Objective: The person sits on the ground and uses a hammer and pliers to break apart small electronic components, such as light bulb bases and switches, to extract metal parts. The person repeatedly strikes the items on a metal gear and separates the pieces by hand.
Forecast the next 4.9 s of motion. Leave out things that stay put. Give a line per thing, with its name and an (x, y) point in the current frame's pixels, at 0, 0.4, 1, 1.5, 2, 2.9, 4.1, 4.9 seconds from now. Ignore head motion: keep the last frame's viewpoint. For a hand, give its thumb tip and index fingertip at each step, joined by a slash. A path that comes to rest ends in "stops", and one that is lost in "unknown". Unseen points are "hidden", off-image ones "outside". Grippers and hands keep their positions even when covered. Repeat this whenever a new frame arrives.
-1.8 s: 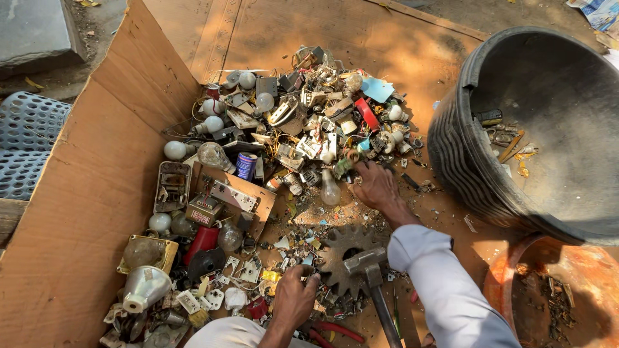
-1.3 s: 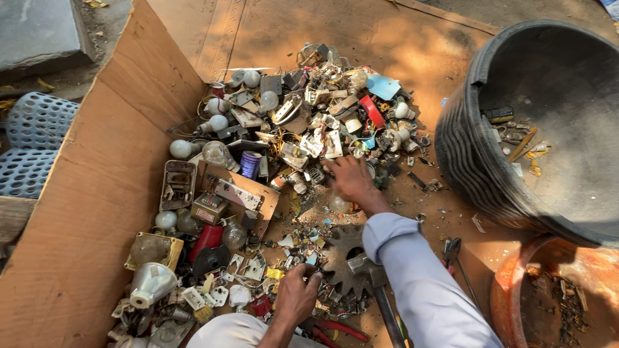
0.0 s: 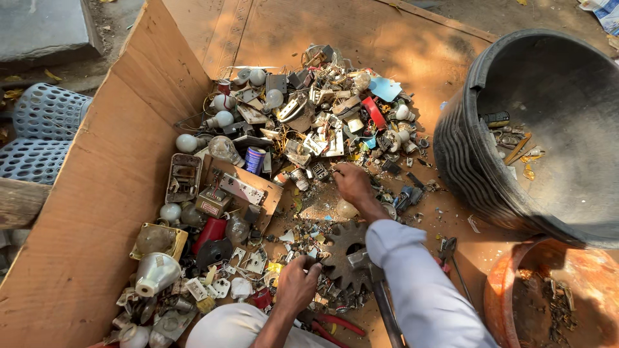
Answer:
small black electrical component: (309, 263) (347, 278) (312, 274) (337, 286) (349, 306) (340, 311) stops
left hand: (319, 264)/(316, 265) (336, 272)/(345, 266) (320, 275)/(323, 269) (341, 293)/(341, 286) (340, 303)/(343, 300) (337, 307)/(340, 304) (336, 305)/(338, 300) (334, 304)/(336, 298)
right hand: (334, 176)/(336, 176) (354, 282)/(344, 272) (397, 296)/(391, 283) (428, 309)/(418, 298) (362, 310)/(358, 307) (351, 310)/(348, 306) (350, 307)/(344, 310) (346, 316)/(344, 312)

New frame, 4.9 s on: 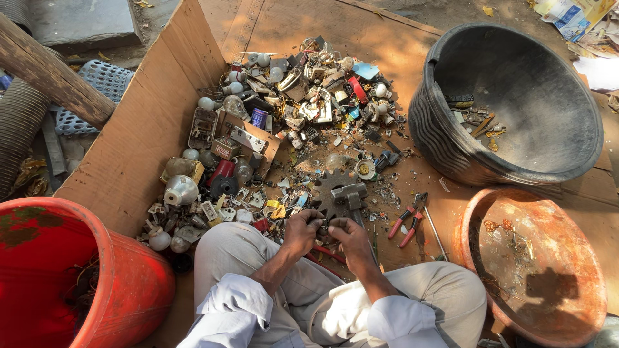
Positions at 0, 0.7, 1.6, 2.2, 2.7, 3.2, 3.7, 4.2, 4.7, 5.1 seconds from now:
right hand: (331, 229)/(329, 227) (335, 233)/(333, 221) (335, 221)/(331, 224) (334, 221)/(330, 224) (330, 223)/(328, 226) (332, 222)/(333, 223) (336, 223)/(336, 220) (334, 225)/(335, 221) (342, 217)/(340, 212) (341, 218)/(336, 217)

